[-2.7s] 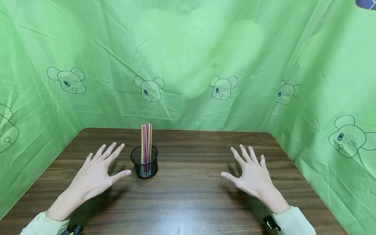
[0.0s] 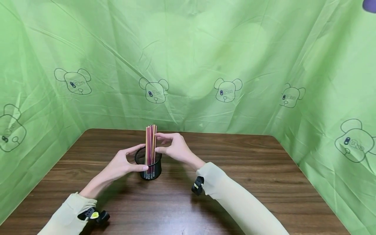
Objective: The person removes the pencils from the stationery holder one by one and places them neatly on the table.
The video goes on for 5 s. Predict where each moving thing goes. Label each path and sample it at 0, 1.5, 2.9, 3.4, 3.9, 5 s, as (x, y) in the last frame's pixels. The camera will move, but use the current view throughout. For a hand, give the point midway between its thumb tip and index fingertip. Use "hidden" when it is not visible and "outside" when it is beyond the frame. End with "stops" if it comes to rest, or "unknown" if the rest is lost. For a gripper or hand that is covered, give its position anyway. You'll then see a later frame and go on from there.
red striped pencil: hidden (153, 148) (166, 127) (174, 134) (177, 147) (177, 162)
right hand: (153, 143) (150, 147) (163, 122) (170, 129) (174, 142) (174, 157)

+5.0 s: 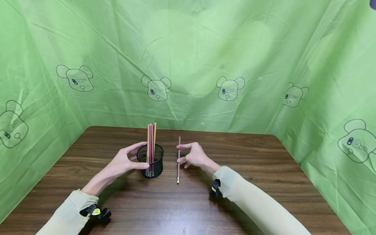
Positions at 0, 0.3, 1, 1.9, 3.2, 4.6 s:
right hand: (176, 156) (175, 158) (175, 160) (173, 163) (174, 163) (171, 151)

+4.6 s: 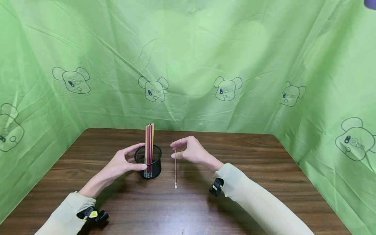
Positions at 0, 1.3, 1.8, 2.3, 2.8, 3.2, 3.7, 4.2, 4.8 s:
yellow pencil: (152, 146) (152, 146) (152, 146) (152, 147) (151, 147) (151, 147) (154, 143) (157, 138) (160, 132)
right hand: (169, 152) (154, 144) (150, 144) (148, 144) (146, 144) (145, 146) (150, 140) (153, 133) (157, 127)

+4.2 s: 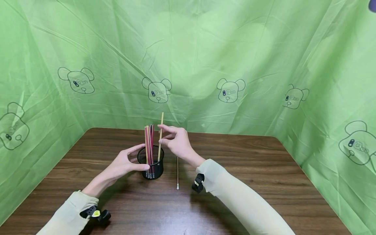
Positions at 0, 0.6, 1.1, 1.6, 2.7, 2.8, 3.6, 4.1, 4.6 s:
yellow pencil: (160, 139) (163, 133) (164, 129) (169, 131) (187, 149) (188, 150) (188, 163) stops
right hand: (156, 133) (160, 128) (160, 123) (166, 125) (184, 144) (185, 146) (185, 157) stops

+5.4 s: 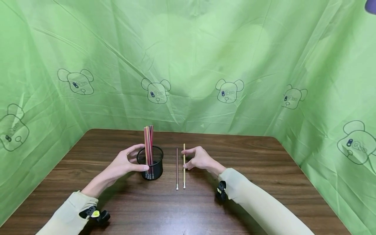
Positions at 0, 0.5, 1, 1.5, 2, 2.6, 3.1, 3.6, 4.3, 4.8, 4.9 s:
right hand: (181, 161) (180, 162) (179, 164) (179, 165) (179, 165) (179, 164) (179, 165) (181, 163) (179, 155) (171, 151) (169, 151)

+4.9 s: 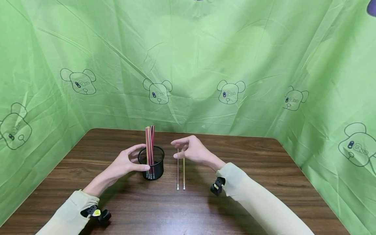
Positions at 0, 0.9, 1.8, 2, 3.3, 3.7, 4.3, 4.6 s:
red striped pencil: hidden hidden (152, 148) (153, 148) (157, 144) (160, 140) (165, 129) (168, 126)
right hand: (171, 151) (154, 149) (148, 150) (148, 150) (153, 141) (156, 136) (162, 124) (165, 119)

